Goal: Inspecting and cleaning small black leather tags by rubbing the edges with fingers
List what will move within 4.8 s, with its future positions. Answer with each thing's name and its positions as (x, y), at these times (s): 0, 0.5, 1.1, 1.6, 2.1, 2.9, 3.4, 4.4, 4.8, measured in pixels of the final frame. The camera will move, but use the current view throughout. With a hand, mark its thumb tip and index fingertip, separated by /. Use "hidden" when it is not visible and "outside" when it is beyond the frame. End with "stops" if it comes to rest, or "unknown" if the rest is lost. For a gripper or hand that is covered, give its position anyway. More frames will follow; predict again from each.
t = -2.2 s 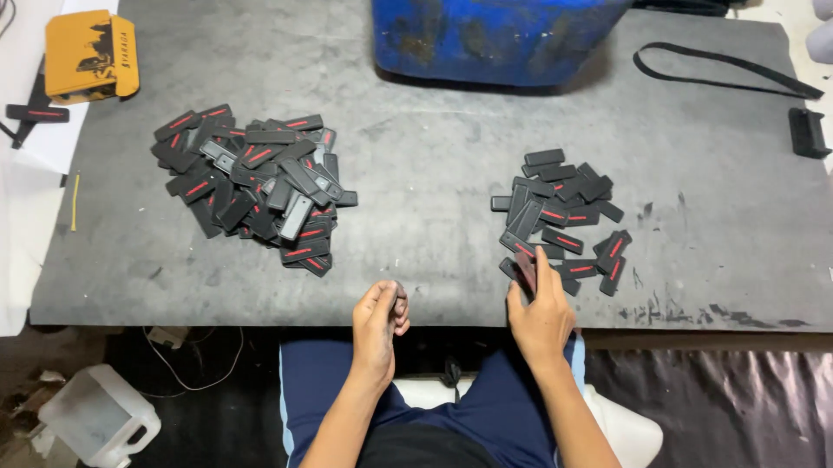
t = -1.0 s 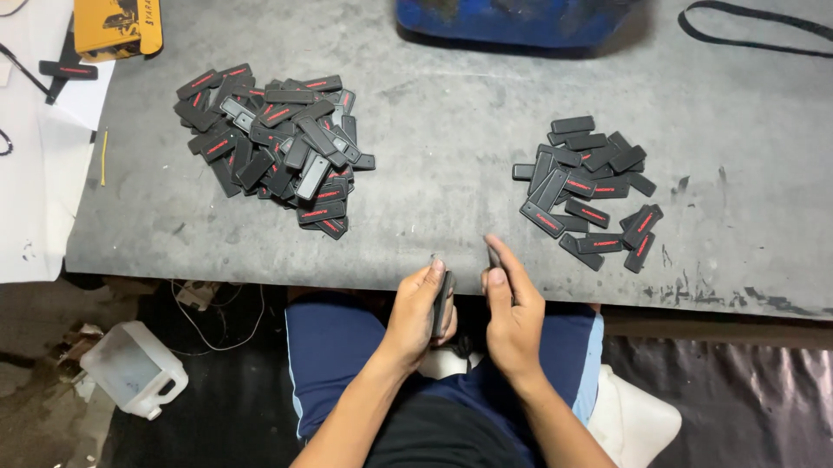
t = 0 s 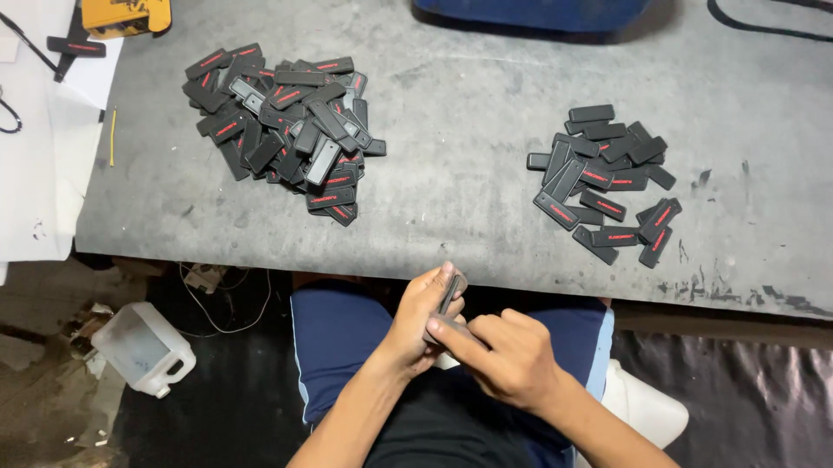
folded reddish-brown sandpaper strip: (449, 330) (460, 306) (443, 336) (449, 327) (462, 296) (471, 287) (464, 296) (442, 336) (465, 289)
black rectangular leather tag: (448, 298) (443, 312) (445, 303) (450, 299) (439, 325) (442, 322) (440, 318) (441, 301) (433, 317)
right hand: (465, 345)/(436, 324) (479, 321)/(448, 300) (455, 349)/(427, 336) (470, 360)/(436, 324) (481, 320)/(451, 291) (481, 308)/(467, 275) (487, 321)/(454, 292) (463, 361)/(427, 337) (473, 314)/(452, 287)

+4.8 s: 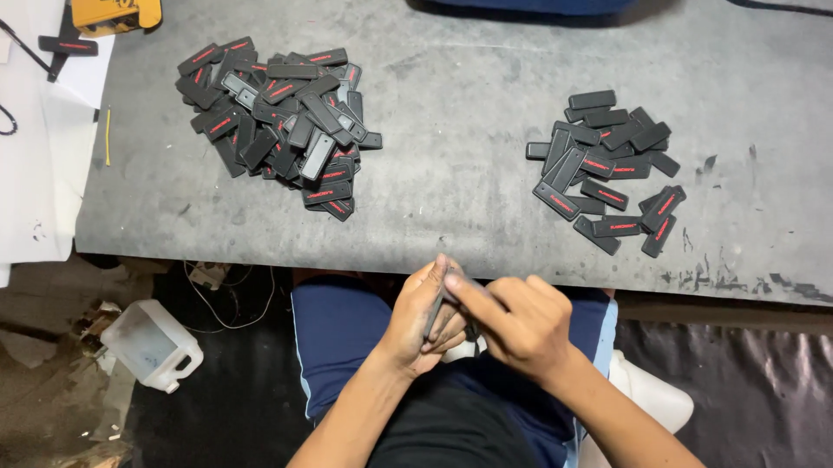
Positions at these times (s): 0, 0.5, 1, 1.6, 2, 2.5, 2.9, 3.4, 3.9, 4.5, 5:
folded reddish-brown sandpaper strip: (466, 285) (459, 315) (452, 320) (462, 312) (471, 283) (454, 322) (463, 301) (474, 284) (471, 285) (469, 283) (486, 309)
black rectangular leather tag: (435, 312) (443, 300) (451, 298) (447, 302) (442, 321) (446, 298) (441, 322) (444, 323) (443, 324) (441, 322) (438, 304)
left hand: (441, 251)/(455, 290) (445, 257)/(450, 299) (453, 258)/(452, 300) (451, 261)/(455, 303) (450, 263)/(464, 295) (450, 260)/(452, 299) (452, 261)/(463, 300) (452, 263)/(466, 298) (452, 267)/(462, 300) (449, 263)/(456, 301) (428, 253)/(440, 291)
right hand: (474, 309)/(453, 282) (477, 337)/(443, 311) (474, 351)/(438, 322) (478, 335)/(448, 309) (479, 310)/(464, 277) (472, 341)/(441, 319) (478, 329)/(451, 302) (483, 310)/(464, 280) (487, 308)/(467, 276) (486, 307)/(463, 278) (462, 349)/(497, 276)

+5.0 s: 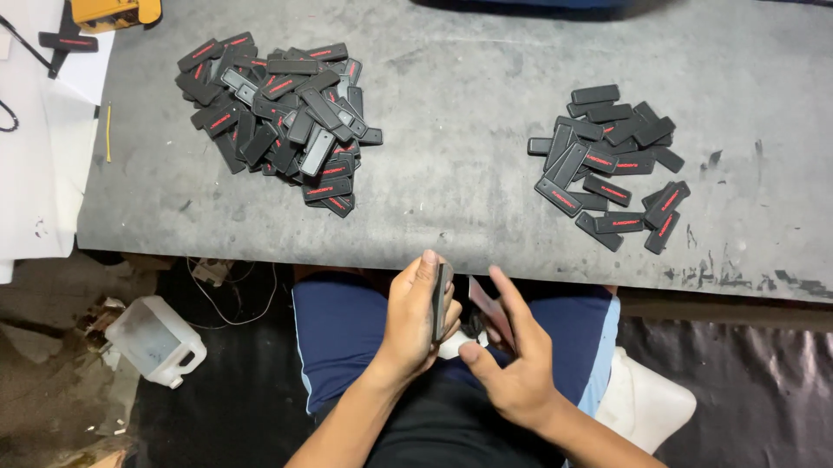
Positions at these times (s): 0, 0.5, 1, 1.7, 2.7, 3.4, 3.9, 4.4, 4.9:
folded reddish-brown sandpaper strip: (487, 307) (494, 255) (507, 267) (470, 288) (462, 288) (463, 282) (467, 287) stops
black rectangular leather tag: (439, 302) (455, 320) (445, 292) (457, 301) (449, 302) (443, 293) (452, 300) (447, 299) (457, 301)
left hand: (428, 251)/(440, 289) (442, 270)/(467, 305) (442, 277)/(449, 282) (466, 296)/(476, 299) (469, 298)/(475, 301) (459, 283)/(469, 289) (469, 296)/(474, 299) (462, 295)/(468, 296) (468, 304)/(466, 308)
right hand: (463, 348)/(498, 274) (464, 283)/(506, 214) (520, 286)/(511, 243) (488, 308)/(477, 272) (483, 307)/(467, 275) (483, 310)/(469, 272) (486, 306)/(467, 276) (481, 309)/(463, 276) (484, 306)/(459, 283)

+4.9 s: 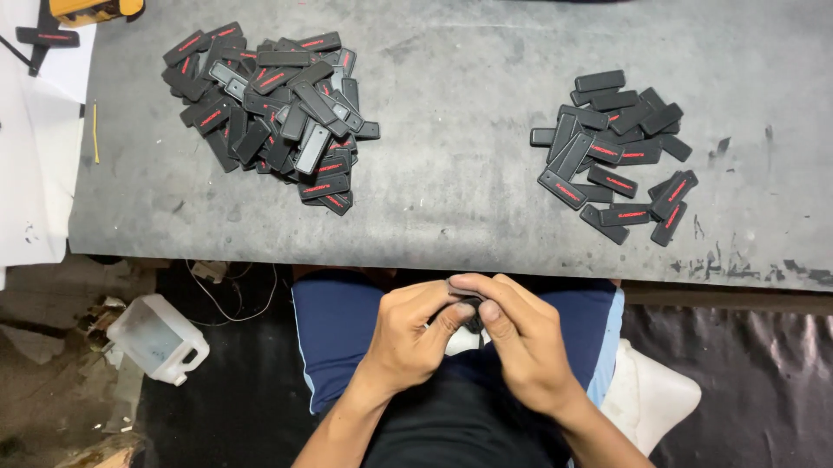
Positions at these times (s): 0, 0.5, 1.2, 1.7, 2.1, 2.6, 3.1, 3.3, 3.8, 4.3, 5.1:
folded reddish-brown sandpaper strip: (463, 291) (520, 288) (440, 328) (459, 296) (468, 287) (468, 284) (442, 344) (437, 354) (471, 287) (454, 321) (450, 329)
black rectangular leather tag: (458, 303) (467, 312) (435, 280) (447, 317) (447, 313) (446, 312) (444, 297) (445, 290) (443, 313) (448, 298) (450, 298)
left hand: (469, 307)/(468, 310) (483, 313)/(482, 317) (429, 251)/(428, 280) (455, 270)/(466, 297) (455, 267)/(465, 290) (453, 263)/(451, 294) (448, 259)/(456, 286) (447, 256)/(456, 281) (446, 263)/(452, 291) stops
right hand: (486, 308)/(460, 283) (487, 313)/(508, 241) (459, 350)/(442, 313) (477, 317)/(460, 284) (480, 312)/(462, 277) (489, 303)/(465, 275) (456, 357)/(423, 343) (464, 362)/(441, 327) (484, 306)/(454, 280) (472, 340)/(439, 320) (469, 356)/(438, 328)

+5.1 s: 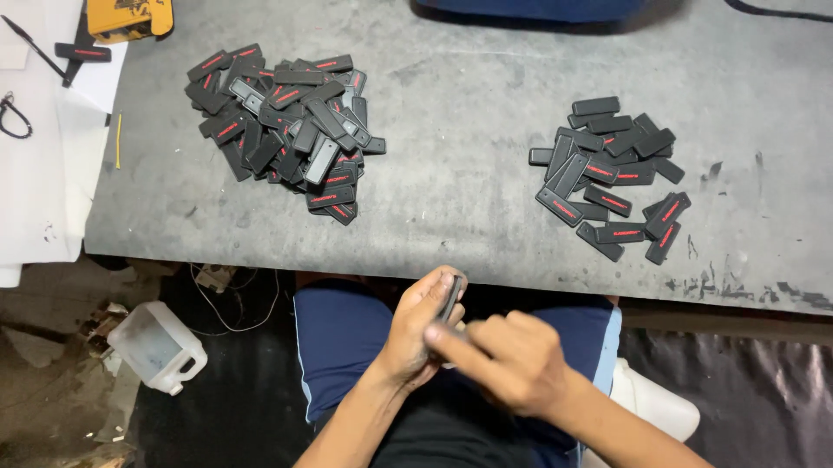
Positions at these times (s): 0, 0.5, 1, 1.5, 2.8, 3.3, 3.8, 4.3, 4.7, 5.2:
folded reddish-brown sandpaper strip: (446, 333) (466, 292) (462, 290) (445, 331) (466, 292) (465, 290) (461, 299) (455, 303) (458, 293) (494, 268)
black rectangular leather tag: (448, 304) (439, 324) (437, 331) (439, 304) (452, 295) (449, 295) (421, 277) (434, 295) (452, 307) (448, 312)
left hand: (450, 273)/(456, 298) (451, 276)/(454, 303) (447, 282)/(456, 307) (446, 273)/(453, 301) (472, 301)/(472, 322) (469, 300)/(473, 316) (421, 272)/(433, 289) (441, 297)/(458, 307) (450, 308)/(457, 331) (446, 311)/(455, 333)
right hand: (464, 359)/(435, 331) (484, 309)/(468, 272) (479, 315)/(458, 284) (457, 345)/(430, 326) (485, 306)/(467, 278) (483, 306)/(468, 276) (476, 317)/(464, 290) (479, 319)/(459, 296) (477, 306)/(458, 281) (499, 281)/(484, 252)

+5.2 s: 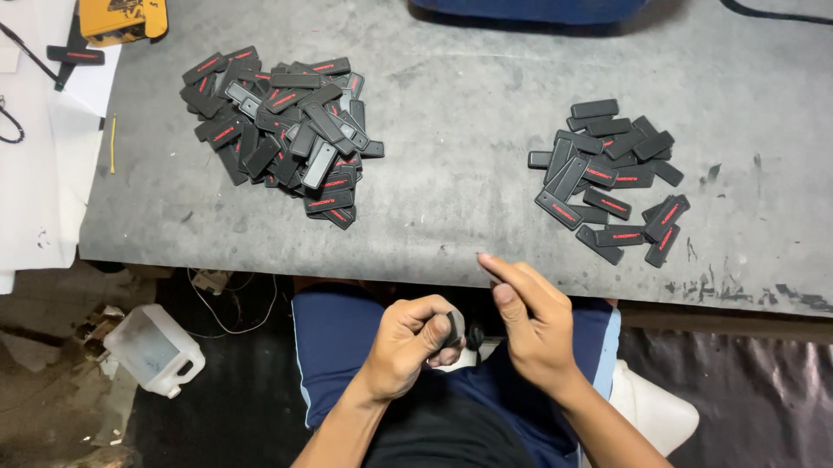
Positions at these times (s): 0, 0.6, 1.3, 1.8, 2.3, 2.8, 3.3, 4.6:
folded reddish-brown sandpaper strip: (495, 276) (500, 317) (449, 317) (459, 286) (426, 153) (557, 233) (593, 178) (560, 151)
black rectangular leather tag: (450, 329) (448, 296) (435, 307) (411, 271) (369, 142) (322, 119) stops
black rectangular leather tag: (539, 159) (539, 159) (539, 159) (539, 159) (539, 159) (539, 159) (539, 159) (532, 138)
left hand: (447, 321)/(456, 342) (440, 291)/(441, 295) (434, 281)/(431, 316) (417, 268)/(420, 277) (407, 254)/(421, 266) (426, 250)/(426, 242) (447, 269)/(451, 266) (435, 276)/(440, 274)
right hand: (500, 290)/(485, 260) (466, 325)/(493, 279) (467, 337)/(432, 315) (435, 297)/(463, 240) (408, 154)/(435, 125) (541, 235)/(569, 198) (570, 177)/(621, 144) (548, 160)/(579, 118)

